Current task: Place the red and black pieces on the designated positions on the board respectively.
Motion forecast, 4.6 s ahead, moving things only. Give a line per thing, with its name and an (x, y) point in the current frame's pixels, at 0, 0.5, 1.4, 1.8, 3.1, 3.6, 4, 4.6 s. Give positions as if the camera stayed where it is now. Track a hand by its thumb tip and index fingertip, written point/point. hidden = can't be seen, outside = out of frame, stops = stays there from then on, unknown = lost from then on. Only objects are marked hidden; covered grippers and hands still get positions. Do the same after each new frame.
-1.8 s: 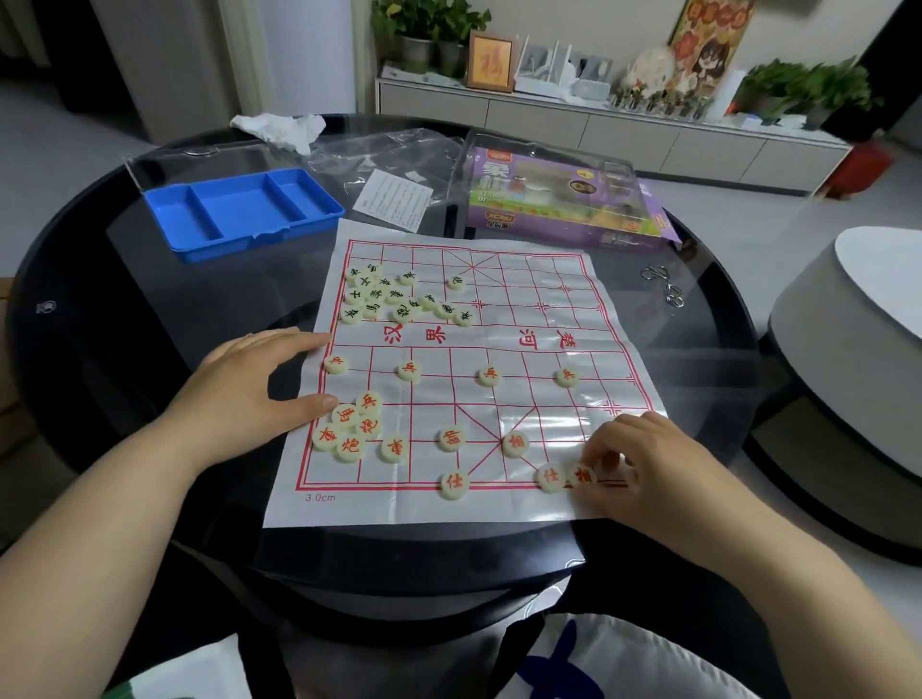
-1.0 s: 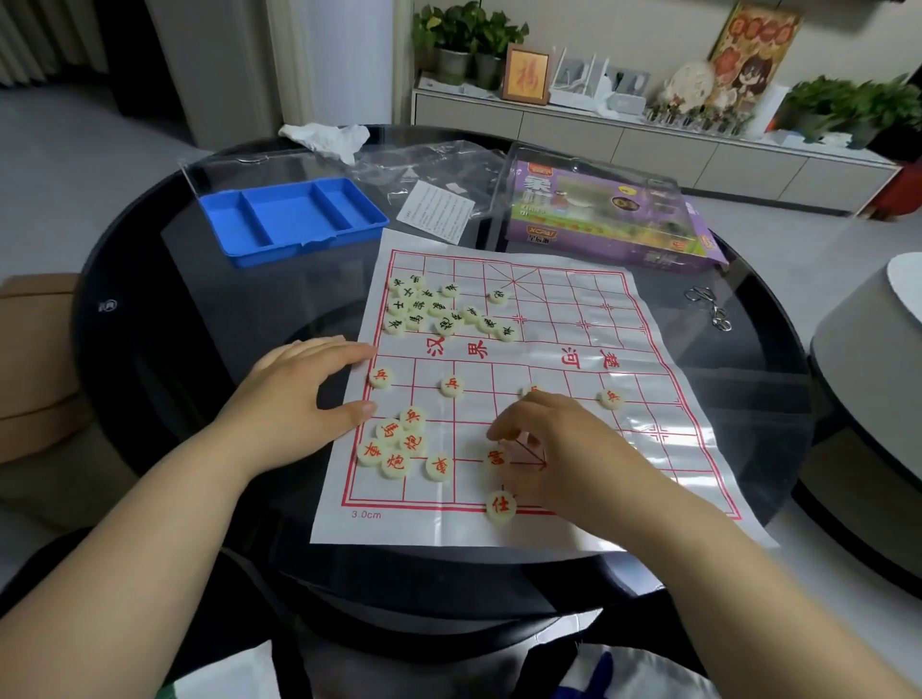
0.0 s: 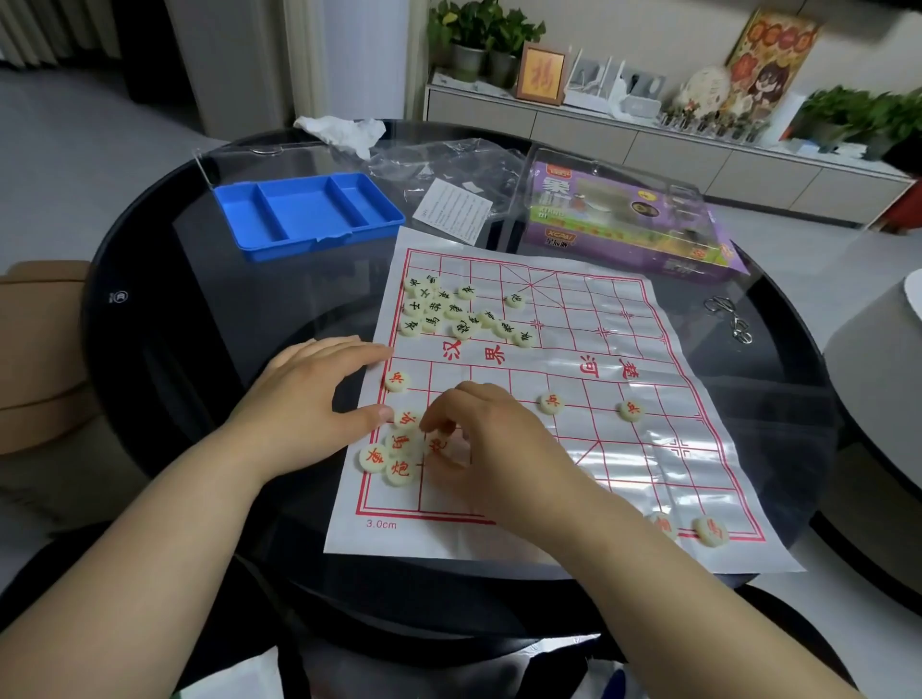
red cannon piece (炮): (436, 444) (655, 446) (669, 447) stops
red soldier piece (兵): (406, 421) (406, 421) (406, 421) (406, 421) (588, 418) (688, 412) (697, 409) (700, 416)
left hand: (395, 396)/(399, 327) (395, 394)/(398, 327) (386, 385)/(399, 337) (393, 451)/(382, 389) (411, 482)/(408, 455) (508, 461)/(476, 435) (510, 465)/(477, 438) (456, 451)/(438, 415)
right hand: (421, 429)/(404, 395) (639, 444)/(637, 427) (665, 434)/(672, 403) (445, 430)/(423, 392) (564, 419)/(582, 416) (674, 404)/(691, 408) (683, 407)/(686, 399) (694, 408)/(703, 375)

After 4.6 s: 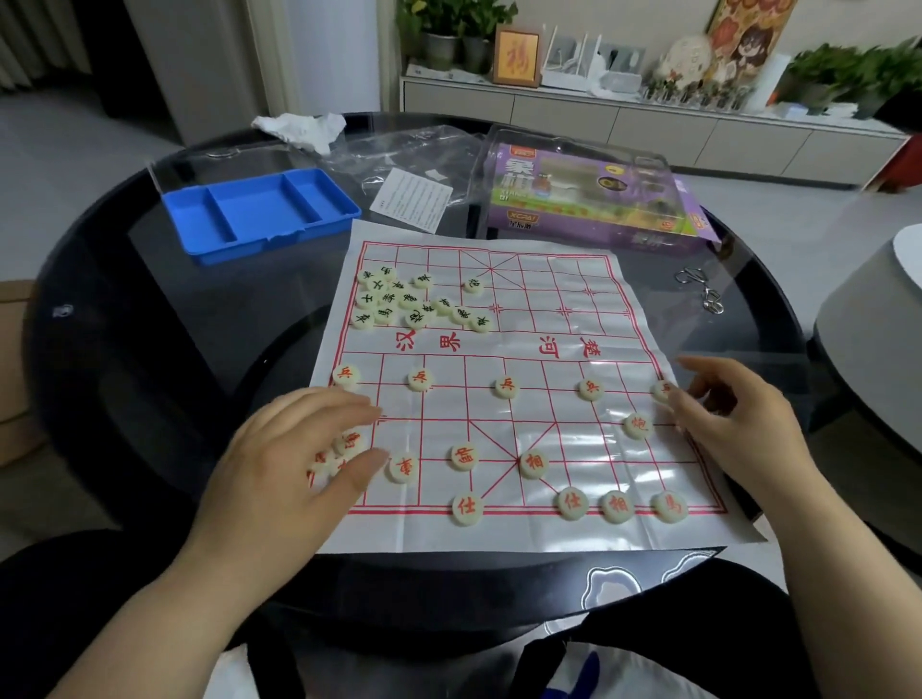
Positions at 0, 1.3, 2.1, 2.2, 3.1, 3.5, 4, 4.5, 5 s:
red general piece (帥): (462, 455) (462, 455) (557, 433) (591, 454) (527, 499) hidden hidden hidden hidden
red cannon piece (炮): (348, 471) (348, 471) (348, 471) (348, 471) (348, 471) (348, 471) (373, 431) (366, 412) (357, 415)
red chariot piece (車): (321, 460) (321, 460) (321, 460) (321, 460) (321, 460) (321, 460) (321, 460) (305, 487) (301, 486)
left hand: (390, 447)/(382, 411) (325, 490)/(333, 434) (333, 508)/(342, 441) (337, 503)/(342, 443) (377, 507)/(357, 414) (321, 477)/(327, 423) (332, 481)/(333, 432) (334, 494)/(331, 431) (323, 505)/(349, 431)
right hand: (657, 385)/(666, 351) (468, 448)/(441, 411) (533, 441)/(541, 430) (566, 462)/(581, 454) (501, 505)/(530, 480) (382, 487)/(402, 459) (349, 438)/(368, 422) (348, 400)/(346, 364) (331, 426)/(330, 381)

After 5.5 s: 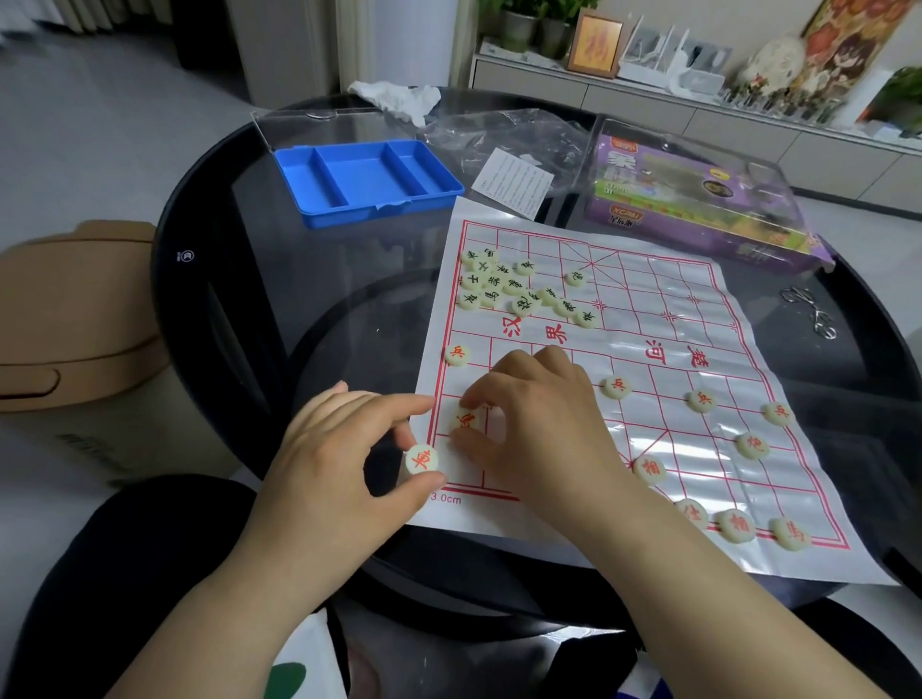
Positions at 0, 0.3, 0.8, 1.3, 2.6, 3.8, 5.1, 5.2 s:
red horse piece (馬): (467, 421) (511, 434) (484, 486) (485, 489) (485, 489) hidden hidden hidden
red chariot piece (車): (421, 460) (431, 466) (443, 448) stops
red chariot piece (車): (521, 456) (521, 456) (521, 456) (521, 456) (519, 451) (851, 521) (805, 500) (802, 496)
white chess board sheet with red grid: (591, 349) (591, 349) (591, 349) (591, 349) (591, 349) (599, 350) (597, 332) (594, 330)
left hand: (448, 479)/(440, 388) (457, 483)/(449, 412) (463, 488)/(450, 425) (477, 504)/(460, 432) (450, 499)/(461, 420) (637, 539)/(596, 470) (621, 509)/(581, 385) (624, 502)/(583, 382)
right hand: (442, 399)/(447, 368) (493, 444)/(490, 421) (477, 510)/(461, 474) (540, 473)/(527, 434) (506, 438)/(486, 401) (796, 534)/(830, 522) (780, 499)/(772, 466) (780, 497)/(771, 463)

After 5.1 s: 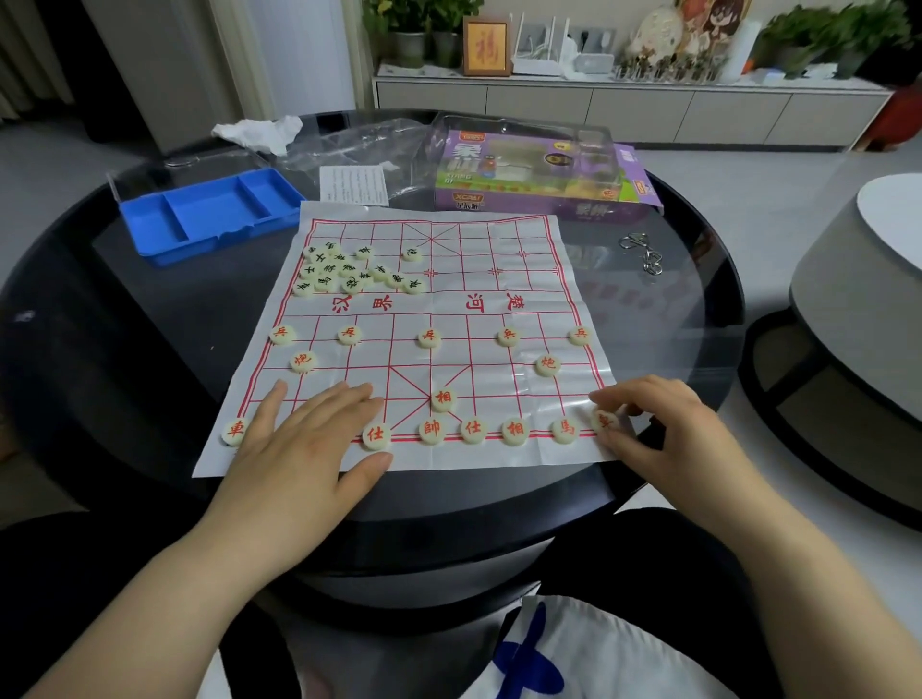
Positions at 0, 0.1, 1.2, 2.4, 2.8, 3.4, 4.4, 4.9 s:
left hand: (372, 457)/(387, 359) (374, 450)/(387, 357) (381, 451)/(379, 418) (380, 453)/(379, 418) (382, 451)/(380, 419) (368, 451)/(381, 391) (252, 453)/(265, 404) (244, 450)/(263, 391)
right hand: (588, 425)/(577, 397) (585, 423)/(574, 395) (448, 443)/(450, 401) (554, 420)/(551, 379) (594, 440)/(586, 402) (530, 433)/(534, 400) (282, 354)/(274, 321) (252, 374)/(253, 332)

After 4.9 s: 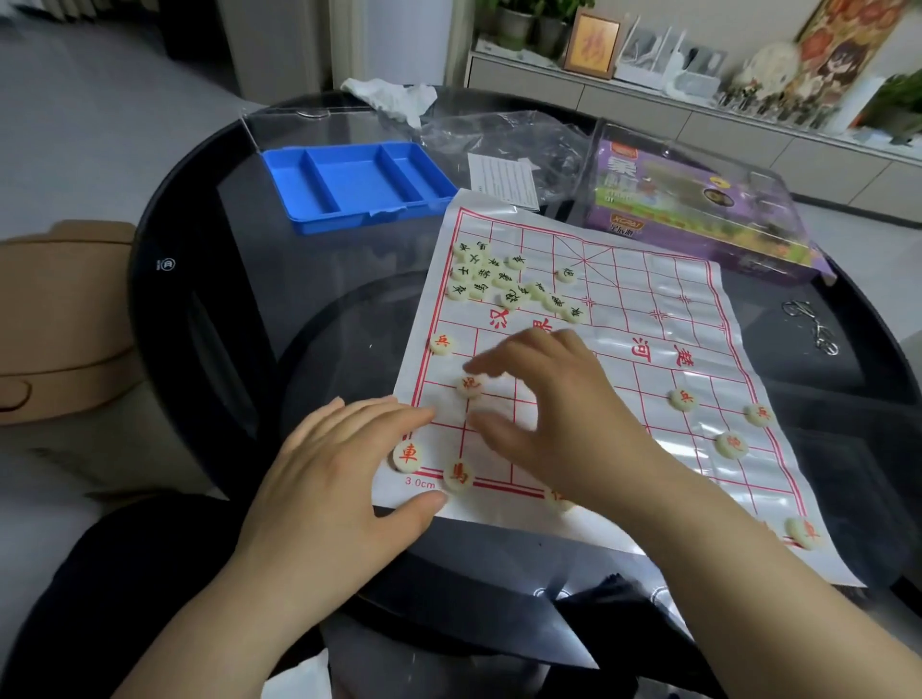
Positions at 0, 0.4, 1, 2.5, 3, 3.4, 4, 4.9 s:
red elephant piece (相): (625, 462) (625, 462) (625, 462) (610, 442) (510, 485) stops
left hand: (453, 496)/(450, 418) (449, 508)/(455, 415) (456, 506)/(446, 414) (457, 500)/(444, 416) (449, 494)/(441, 418) (452, 493)/(439, 420) (462, 505)/(445, 411) (507, 546)/(458, 374)
right hand: (450, 399)/(445, 346) (442, 501)/(441, 468) (702, 451)/(691, 420) (592, 434)/(579, 404) (491, 478)/(483, 410) (545, 506)/(534, 473) (655, 480)/(645, 440) (634, 459)/(624, 417)

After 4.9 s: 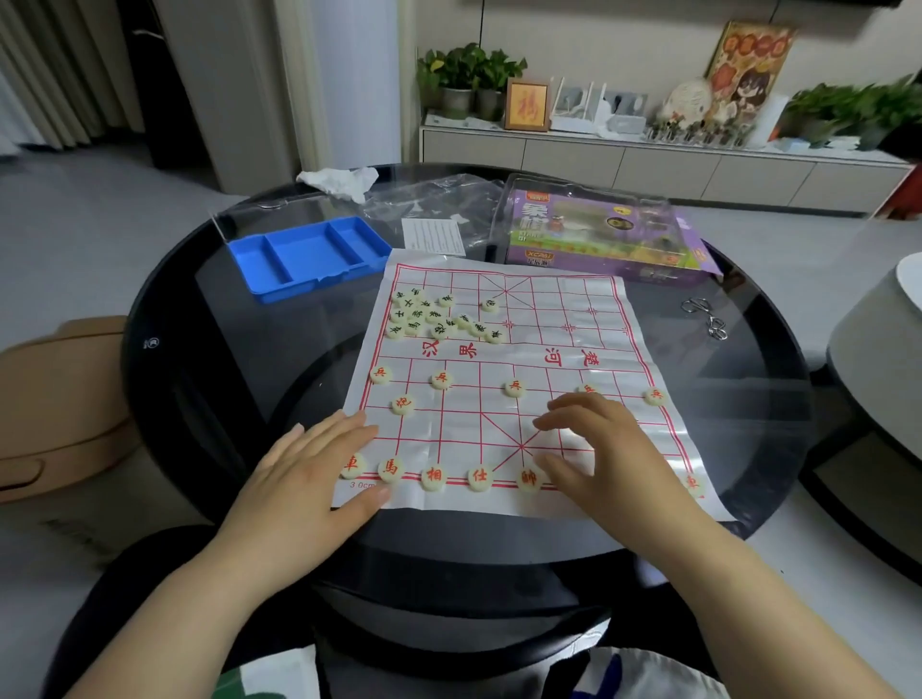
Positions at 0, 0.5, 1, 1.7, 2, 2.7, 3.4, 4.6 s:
black soldier piece (卒): (494, 334) (494, 334) (494, 334) (494, 334) (494, 334) (481, 336) (615, 326) hidden
left hand: (395, 508)/(385, 397) (388, 329)/(400, 318) (390, 303)/(398, 293) (392, 305)/(395, 293) (396, 311)/(399, 295) (428, 303)/(430, 281) (432, 305)/(431, 276) (411, 326)/(412, 308)
right hand: (527, 444)/(520, 412) (543, 348)/(529, 332) (455, 330)/(441, 318) (379, 408)/(372, 385) (444, 332)/(440, 313) (465, 340)/(470, 318) (613, 330)/(597, 314) (509, 299)/(495, 276)

